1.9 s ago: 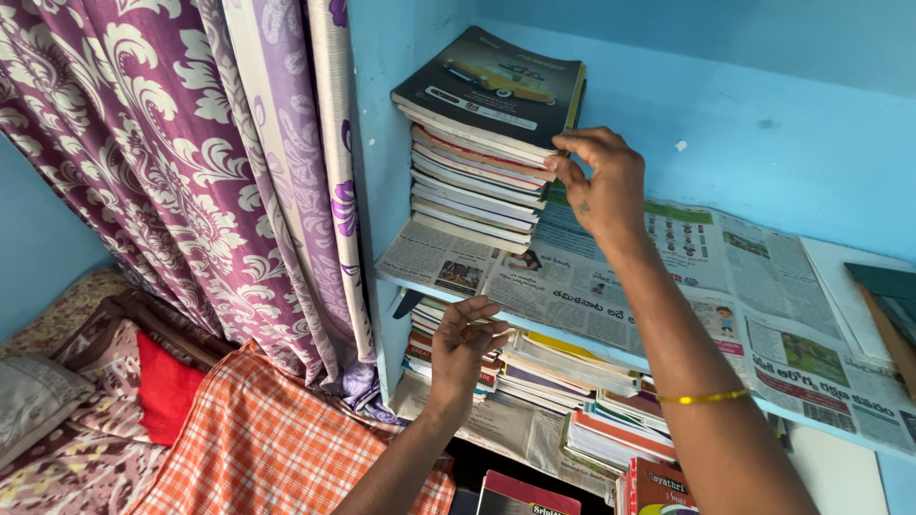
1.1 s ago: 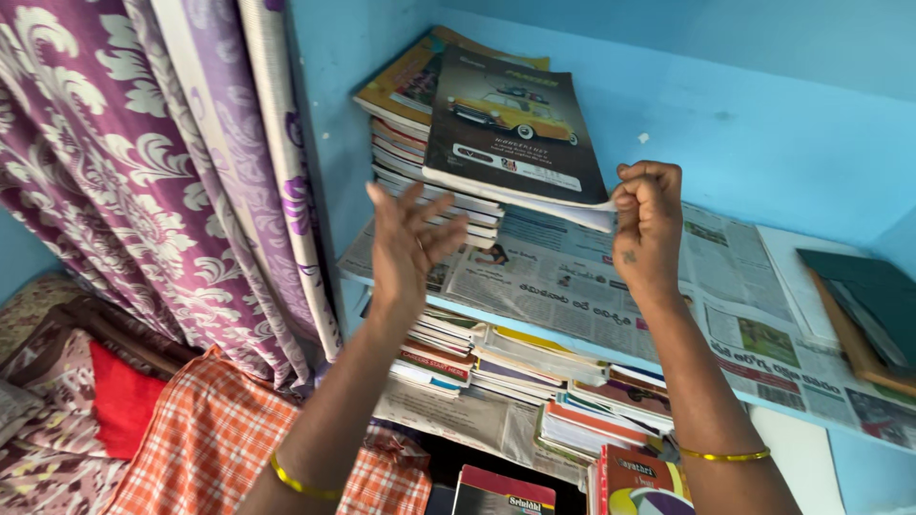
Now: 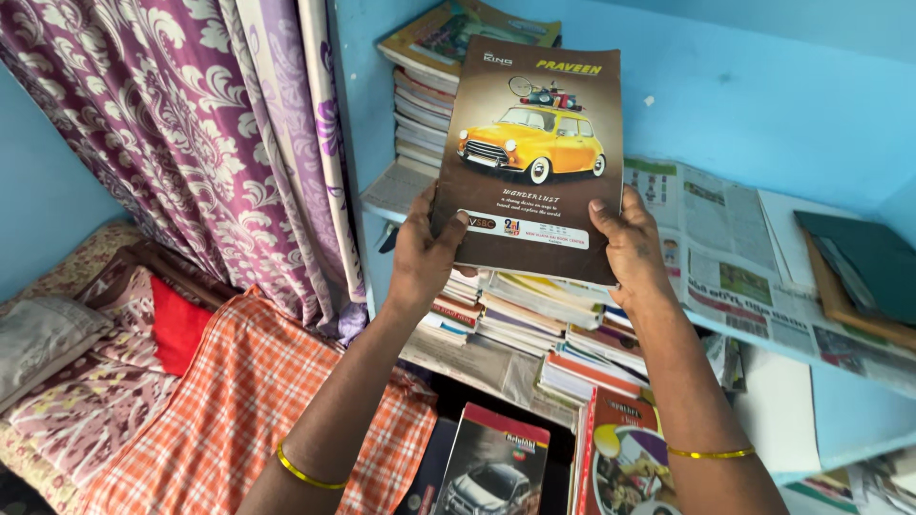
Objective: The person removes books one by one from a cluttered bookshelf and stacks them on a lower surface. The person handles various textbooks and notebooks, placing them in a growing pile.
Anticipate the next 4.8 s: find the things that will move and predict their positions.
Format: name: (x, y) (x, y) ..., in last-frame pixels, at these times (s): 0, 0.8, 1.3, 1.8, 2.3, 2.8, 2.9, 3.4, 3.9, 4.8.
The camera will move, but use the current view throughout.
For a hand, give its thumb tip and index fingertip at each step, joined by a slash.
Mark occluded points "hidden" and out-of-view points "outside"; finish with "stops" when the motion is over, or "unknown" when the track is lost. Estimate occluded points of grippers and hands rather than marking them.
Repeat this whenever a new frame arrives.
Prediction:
brown notebook with yellow car cover: (532, 154) (496, 350) (490, 462) (486, 506) stops
left hand: (463, 217)/(449, 183) (377, 467)/(371, 411) outside/(399, 499) outside/(423, 512) outside/(431, 501) outside/(439, 486) outside/(437, 487) (402, 513)/(390, 465) (396, 440)/(383, 391) (464, 290)/(458, 241)
right hand: (592, 203)/(592, 178) (526, 449)/(540, 417) outside outside outside outside/(498, 491) outside/(493, 488) outside/(461, 476) (431, 450)/(434, 408) (487, 251)/(490, 212)

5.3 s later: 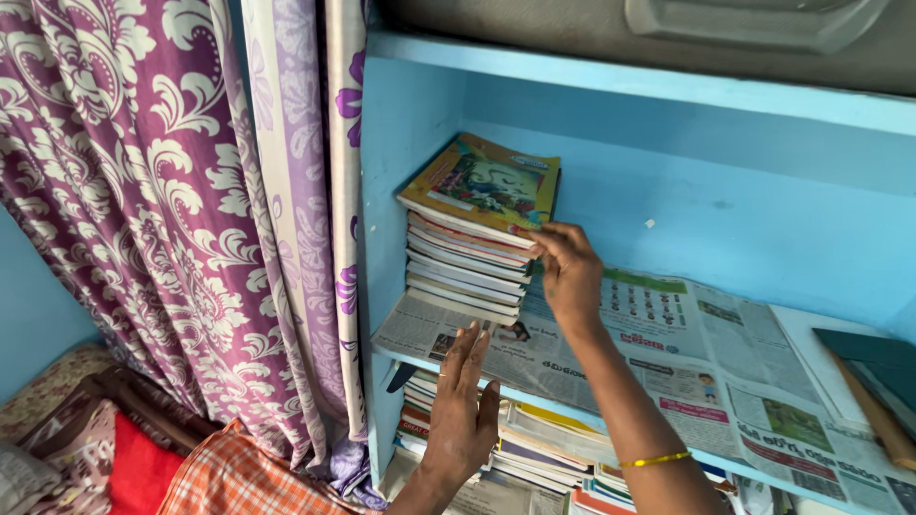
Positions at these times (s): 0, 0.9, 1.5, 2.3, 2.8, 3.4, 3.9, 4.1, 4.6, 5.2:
yellow Gayathri notebook with birds: (484, 186) (555, 272) (573, 324) outside outside outside outside outside outside outside
left hand: (491, 385)/(484, 333) (486, 330)/(485, 299) (479, 422)/(474, 365) outside outside outside outside outside outside outside
right hand: (545, 244)/(533, 231) (689, 337)/(645, 315) (634, 373)/(631, 340) outside outside outside outside outside outside outside

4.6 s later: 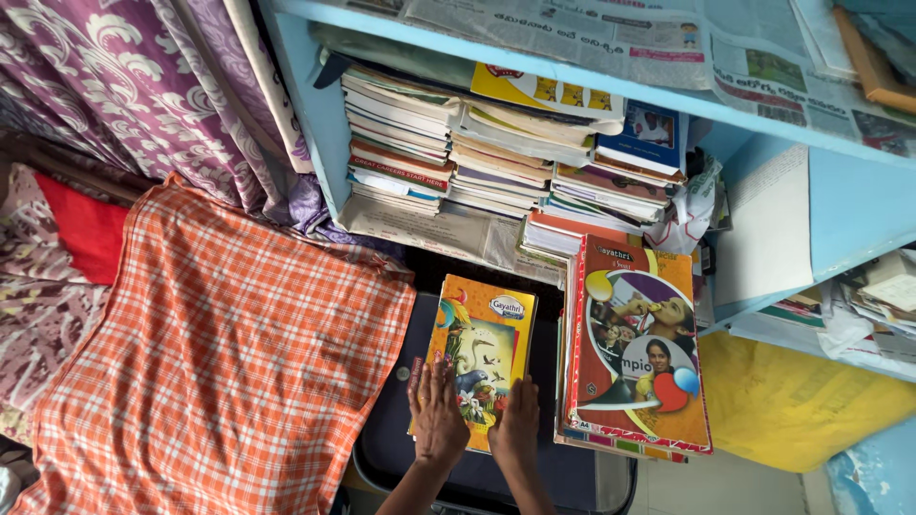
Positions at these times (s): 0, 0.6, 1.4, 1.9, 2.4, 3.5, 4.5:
left hand: (449, 415)/(444, 365) (454, 410)/(439, 356) (474, 222)/(474, 134) (514, 94)/outside (447, 37)/outside (439, 51)/(436, 16) outside
right hand: (502, 415)/(520, 381) (485, 406)/(507, 359) (503, 209)/(524, 130) (527, 91)/(548, 7) outside outside outside

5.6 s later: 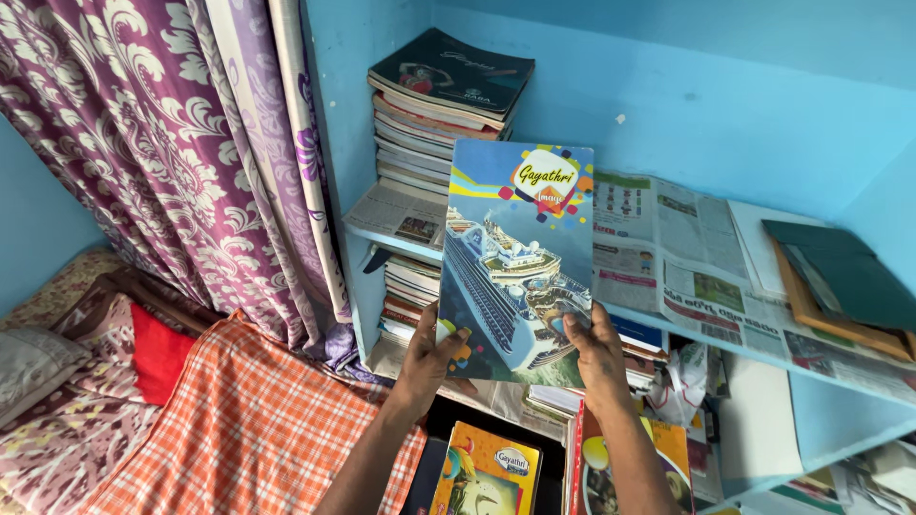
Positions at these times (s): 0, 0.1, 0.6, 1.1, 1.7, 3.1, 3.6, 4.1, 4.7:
blue Gayathri notebook with cruise ship: (518, 262) (516, 272) (479, 325) (471, 431) outside (475, 506) (477, 492) stops
left hand: (464, 336)/(456, 304) (460, 343)/(454, 311) (406, 402)/(413, 364) outside/(392, 460) outside outside outside/(447, 499) outside/(419, 505) (444, 430)/(440, 384)
right hand: (567, 319)/(564, 301) (565, 327)/(565, 307) (531, 394)/(541, 362) (526, 510)/(534, 473) outside outside outside/(502, 510) outside (472, 423)/(473, 380)

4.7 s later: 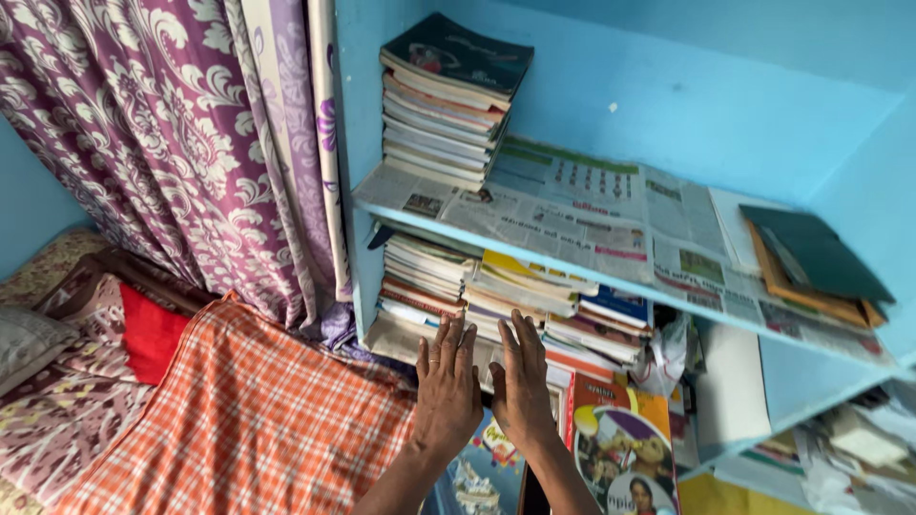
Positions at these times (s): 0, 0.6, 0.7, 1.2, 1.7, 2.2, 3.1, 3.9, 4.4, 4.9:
dark Glimpses book with dancer: (458, 56) (458, 56) (458, 56) (458, 56) (458, 56) (458, 56) (460, 61) (482, 74) (502, 128) (528, 169)
left hand: (471, 370)/(468, 330) (493, 279)/(493, 240) (489, 261)/(488, 224) (487, 225)/(477, 232) (487, 223)/(478, 233) (488, 226)/(480, 231) (401, 81)/(382, 52) (423, 81)/(416, 87) (452, 114)/(455, 112) (470, 178)/(470, 168)
right hand: (497, 365)/(501, 323) (510, 280)/(516, 238) (508, 263)/(516, 225) (505, 245)/(501, 235) (506, 99)/(506, 87) (522, 112)/(517, 110) (510, 99)/(509, 101) (546, 101)/(549, 105) (545, 133)/(540, 132) (579, 180)/(576, 176)

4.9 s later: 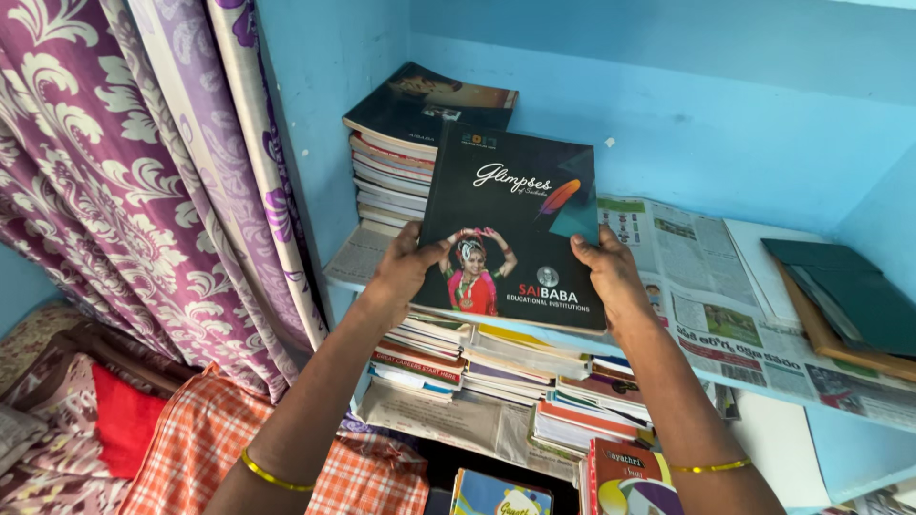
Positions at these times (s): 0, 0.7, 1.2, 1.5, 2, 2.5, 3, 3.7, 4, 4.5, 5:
dark Glimpses book with dancer: (512, 226) (523, 356) (503, 476) outside outside outside outside outside outside outside hidden
left hand: (443, 246)/(443, 231) (447, 364)/(449, 352) (432, 470)/(434, 456) (433, 511)/(436, 511) outside outside outside outside/(480, 481) (493, 497)/(485, 453) (466, 422)/(461, 374) (444, 335)/(441, 290)
right hand: (574, 239)/(569, 230) (584, 345)/(581, 323) (573, 457)/(577, 438) outside/(567, 509) outside outside outside outside/(531, 486) (522, 496)/(531, 459) (513, 433)/(518, 393) (471, 316)/(476, 280)

